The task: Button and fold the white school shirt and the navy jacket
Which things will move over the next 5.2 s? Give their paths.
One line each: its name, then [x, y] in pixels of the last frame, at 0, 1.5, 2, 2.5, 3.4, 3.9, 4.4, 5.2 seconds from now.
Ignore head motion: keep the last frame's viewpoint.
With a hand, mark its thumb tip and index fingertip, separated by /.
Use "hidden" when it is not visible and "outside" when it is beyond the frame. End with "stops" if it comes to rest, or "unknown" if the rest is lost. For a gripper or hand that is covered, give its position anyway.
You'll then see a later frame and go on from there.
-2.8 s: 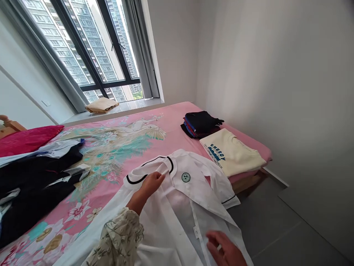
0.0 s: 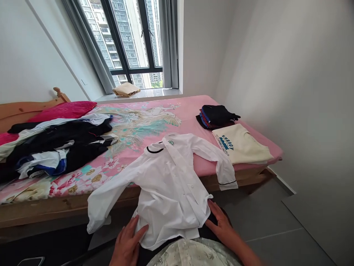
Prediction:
white school shirt with black-trimmed collar: [169, 188] [175, 191] [177, 189] [180, 191] [176, 196] [177, 197] [178, 197] [176, 194]
left hand: [135, 243]/[147, 226] [150, 208]/[147, 215] [176, 145]/[177, 148] [177, 175]/[174, 181] outside [181, 240]/[175, 244] [189, 240]/[178, 234] [174, 237]/[167, 241]
right hand: [206, 219]/[206, 201] [249, 210]/[253, 204] unknown

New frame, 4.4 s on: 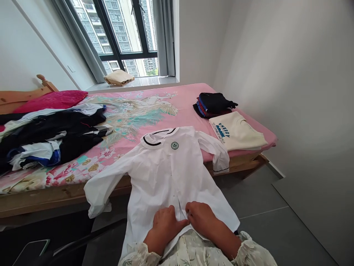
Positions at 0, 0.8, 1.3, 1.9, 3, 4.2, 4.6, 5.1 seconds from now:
left hand: [184, 220]/[173, 216] [169, 218]/[163, 221] [167, 218]/[164, 220] [187, 205]/[187, 205] [186, 207]/[187, 207] [182, 210]/[187, 211] [184, 210]/[185, 210] [184, 212]/[188, 209]
right hand: [192, 214]/[188, 213] [192, 212]/[187, 214] [192, 213]/[188, 215] [190, 210]/[188, 210] [191, 209]/[189, 210] [187, 207]/[191, 207] [188, 208]/[194, 207] [189, 207]/[192, 207]

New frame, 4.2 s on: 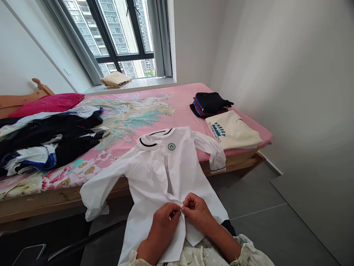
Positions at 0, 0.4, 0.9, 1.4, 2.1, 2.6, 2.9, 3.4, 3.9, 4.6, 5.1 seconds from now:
left hand: [178, 211]/[182, 212] [179, 211]/[180, 211] [180, 213]/[183, 210] [165, 183]/[158, 188] [158, 159]/[157, 160] [158, 152]/[159, 158] [156, 155]/[156, 156] [171, 186]/[168, 186] [164, 183]/[166, 186] [170, 184]/[171, 185] [171, 184]/[171, 186]
right hand: [183, 208]/[187, 207] [183, 209]/[190, 208] [184, 208]/[187, 207] [196, 197]/[195, 201] [166, 152]/[168, 151] [167, 145]/[169, 148] [168, 147]/[169, 149] [175, 185]/[168, 185] [174, 185]/[171, 179] [174, 182]/[172, 182] [175, 185]/[173, 185]

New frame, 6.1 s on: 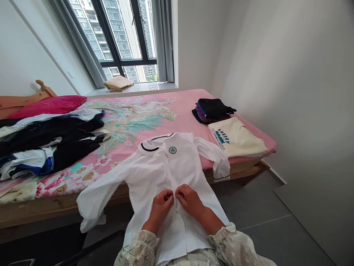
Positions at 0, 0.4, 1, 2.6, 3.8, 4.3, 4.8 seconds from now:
white school shirt with black-trimmed collar: [172, 186] [172, 187] [173, 187] [174, 191] [174, 195] [171, 193] [164, 179]
left hand: [173, 197]/[175, 197] [174, 195]/[175, 196] [174, 196]/[175, 198] [136, 196]/[132, 197] [121, 250]/[121, 247] [150, 171]/[152, 172] [151, 150]/[154, 149]
right hand: [179, 195]/[177, 196] [180, 195]/[177, 196] [179, 195]/[181, 200] [205, 187]/[206, 183] [225, 217]/[228, 221] [183, 164]/[182, 166] [164, 149]/[158, 147]

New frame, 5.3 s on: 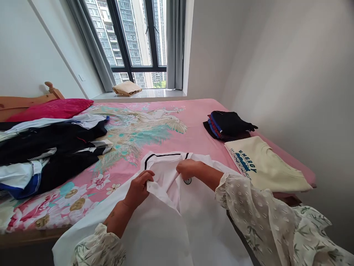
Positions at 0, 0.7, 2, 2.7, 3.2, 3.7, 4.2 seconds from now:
white school shirt with black-trimmed collar: [177, 216] [175, 213] [177, 227] [179, 232] [180, 232] [182, 230] [183, 230]
left hand: [149, 182]/[152, 184] [155, 172]/[158, 171] [176, 221]/[178, 222] [177, 223]/[177, 228] [177, 223]/[180, 227] [180, 222]/[181, 223] [182, 222]/[182, 224]
right hand: [188, 177]/[182, 177] [176, 174]/[170, 164] [186, 220]/[182, 217] [183, 221]/[182, 222] [185, 221]/[183, 222] [187, 220]/[184, 222] [184, 219]/[185, 225]

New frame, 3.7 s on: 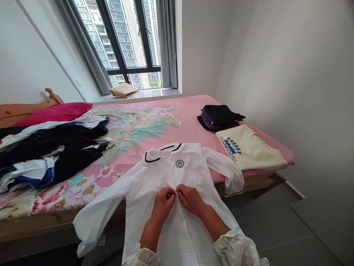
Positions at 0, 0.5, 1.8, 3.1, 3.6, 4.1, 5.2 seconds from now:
white school shirt with black-trimmed collar: [176, 201] [178, 201] [176, 200] [172, 196] [173, 194] stops
left hand: [174, 194]/[176, 195] [176, 195]/[176, 196] [173, 174]/[168, 176] [168, 172]/[169, 178] [168, 175]/[171, 174] [170, 173]/[171, 174] [170, 174]/[171, 174]
right hand: [180, 192]/[178, 195] [178, 193]/[179, 197] [176, 186]/[170, 188] [173, 174]/[171, 175] [173, 172]/[173, 173] [175, 173]/[175, 171] [173, 173]/[175, 170]

